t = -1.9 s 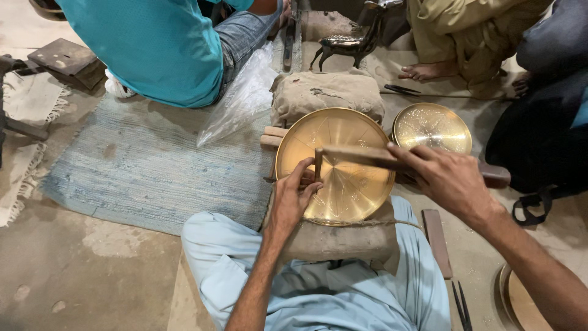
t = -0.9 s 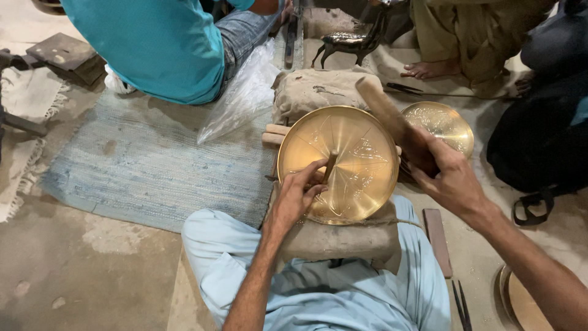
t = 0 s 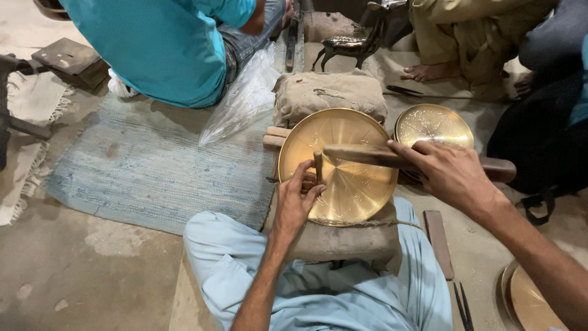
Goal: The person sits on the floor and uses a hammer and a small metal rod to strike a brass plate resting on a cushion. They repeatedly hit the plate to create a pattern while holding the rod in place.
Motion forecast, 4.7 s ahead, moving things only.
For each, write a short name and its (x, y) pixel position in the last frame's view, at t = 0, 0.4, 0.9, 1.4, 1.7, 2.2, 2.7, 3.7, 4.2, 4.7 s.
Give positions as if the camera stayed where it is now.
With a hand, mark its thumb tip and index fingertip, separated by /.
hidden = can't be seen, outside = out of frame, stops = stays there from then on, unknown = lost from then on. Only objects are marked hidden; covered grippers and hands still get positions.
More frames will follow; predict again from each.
wooden mallet stick: (418, 161) (405, 148) (416, 165) (417, 169) (391, 133) (393, 140) (405, 148) (409, 151) (415, 164) (420, 183)
small metal chisel rod: (319, 169) (322, 170) (333, 172) (317, 172) (316, 172) (321, 173) (319, 174) (319, 174) (329, 174) (340, 174)
left hand: (325, 186)/(316, 162) (324, 187)/(319, 161) (325, 189)/(331, 164) (324, 188)/(314, 162) (324, 188)/(313, 165) (321, 190)/(318, 165) (324, 192)/(315, 167) (324, 191)/(314, 168) (327, 192)/(326, 168) (332, 195)/(335, 168)
right hand: (414, 173)/(391, 141) (409, 159)/(388, 128) (424, 178)/(404, 149) (419, 180)/(397, 150) (410, 166)/(400, 120) (407, 163)/(391, 124) (406, 162)/(387, 130) (411, 158)/(379, 135) (422, 177)/(396, 147) (427, 196)/(408, 161)

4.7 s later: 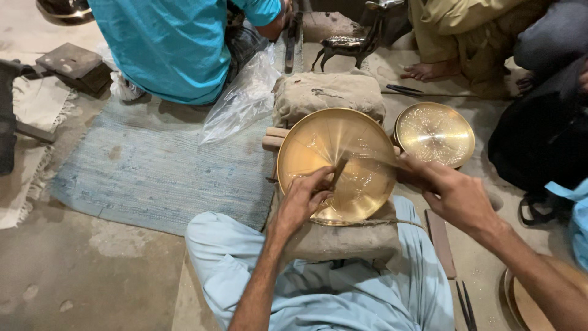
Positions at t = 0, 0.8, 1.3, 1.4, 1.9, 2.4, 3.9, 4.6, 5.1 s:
wooden mallet stick: (418, 179) (384, 150) (376, 150) (378, 154) (347, 124) (348, 127) (374, 127) (357, 129) (373, 124)
small metal chisel rod: (338, 172) (287, 143) (290, 167) stops
left hand: (331, 193)/(333, 166) (299, 157)/(284, 136) (303, 176)/(286, 160) stops
right hand: (425, 192)/(405, 158) (385, 184)/(394, 161) (390, 178)/(383, 138) (390, 178)/(371, 136) (365, 144)/(335, 107) (354, 128)/(315, 107) (367, 130)/(330, 111) (357, 133)/(327, 112) (364, 142)/(337, 112)

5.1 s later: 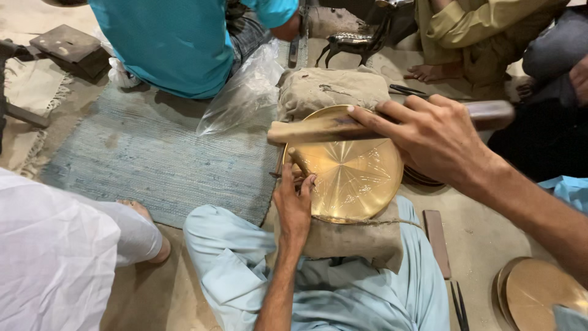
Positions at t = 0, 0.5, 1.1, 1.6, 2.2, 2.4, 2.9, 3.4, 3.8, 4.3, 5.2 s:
wooden mallet stick: (390, 123) (397, 128) (400, 127) (401, 126) (395, 127) (402, 135) (407, 132) (385, 130) (410, 134) (425, 133) (435, 137)
small metal chisel rod: (300, 165) (302, 166) (305, 165) (305, 166) (304, 169) (304, 171) (308, 166) (309, 167) (312, 165) (249, 164) (289, 206)
left hand: (312, 175)/(296, 159) (314, 176)/(299, 165) (317, 178)/(303, 160) (314, 178)/(300, 156) (317, 179)/(300, 164) (316, 180)/(300, 169) (319, 179)/(305, 160) (320, 180)/(306, 160) (321, 180)/(307, 160) (268, 169)/(252, 162) (300, 198)/(295, 203)
right hand: (379, 140)/(355, 108) (380, 137)/(345, 117) (387, 133)/(357, 115) (390, 135)/(361, 108) (386, 137)/(352, 117) (391, 147)/(353, 124) (394, 144)/(367, 115) (394, 148)/(373, 110) (396, 145)/(369, 116) (422, 168)/(434, 138) (410, 153)/(418, 145)

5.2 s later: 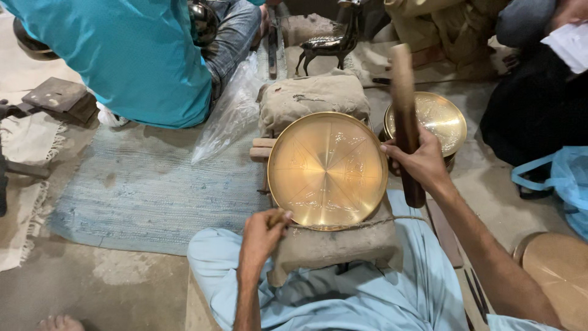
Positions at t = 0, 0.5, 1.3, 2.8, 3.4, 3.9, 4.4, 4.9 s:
wooden mallet stick: (407, 127) (406, 150) (432, 210) (393, 146) (349, 132) (363, 126) (339, 115) (338, 116)
small metal chisel rod: (277, 219) (272, 196) (259, 188) (298, 158) stops
left hand: (286, 210)/(283, 215) (277, 193)/(278, 191) (263, 184)/(258, 180) (308, 171)/(293, 150) stops
right hand: (386, 147)/(394, 138) (393, 173)/(396, 159) (404, 222)/(414, 220) (388, 190)/(399, 164) (378, 150)/(351, 117) (368, 131)/(340, 111) (369, 136)/(345, 97) (367, 133)/(341, 95)

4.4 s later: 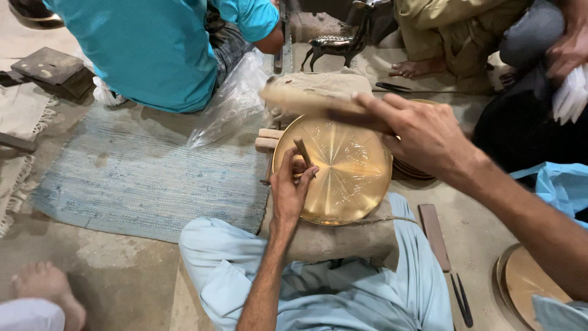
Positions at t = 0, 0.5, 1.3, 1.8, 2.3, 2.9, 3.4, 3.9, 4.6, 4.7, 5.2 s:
wooden mallet stick: (354, 112) (353, 113) (355, 113) (370, 118) (361, 114) (354, 114) (376, 125) (385, 134) (371, 120) (396, 141) (371, 113)
small metal chisel rod: (304, 155) (304, 156) (307, 155) (308, 157) (307, 158) (310, 158) (312, 159) (314, 160) (319, 159) stops
left hand: (317, 167)/(302, 148) (317, 168)/(303, 149) (319, 169)/(305, 150) (317, 169)/(304, 147) (319, 171)/(304, 152) (319, 171)/(308, 151) (322, 174)/(310, 151) (323, 174)/(312, 154) (323, 177)/(316, 153) stops
right hand: (381, 135)/(362, 95) (380, 133)/(358, 93) (381, 132)/(357, 95) (386, 125)/(363, 96) (377, 122)/(356, 95) (377, 127)/(357, 93) (381, 132)/(361, 108) (395, 139)/(373, 118) (399, 141)/(381, 107) (397, 144)/(373, 127) (392, 153)/(387, 111)

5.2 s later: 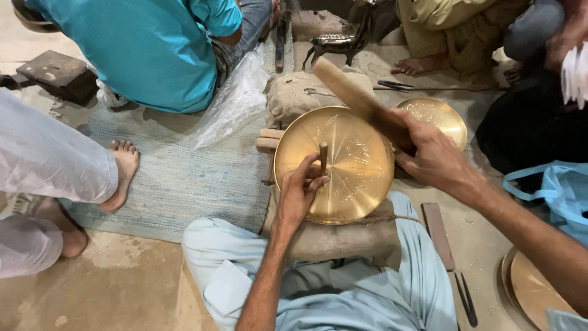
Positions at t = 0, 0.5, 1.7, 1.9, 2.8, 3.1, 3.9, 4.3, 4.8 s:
wooden mallet stick: (372, 110) (386, 113) (395, 111) (401, 142) (393, 126) (395, 118) (407, 150) (405, 147) (387, 123)
small metal chisel rod: (323, 160) (325, 162) (327, 164) (326, 165) (327, 168) (327, 167) (326, 170) stops
left hand: (326, 179)/(320, 155) (327, 180)/(322, 157) (323, 182)/(323, 159) (325, 183)/(323, 159) (323, 187)/(323, 161) (325, 187)/(324, 163) (329, 191)/(322, 167) stops
right hand: (394, 150)/(388, 108) (409, 144)/(400, 110) (408, 153)/(408, 126) (420, 156)/(407, 125) (411, 159)/(405, 117) (413, 162)/(405, 126) (422, 169)/(395, 136) (418, 162)/(395, 128) (408, 159)/(400, 118)

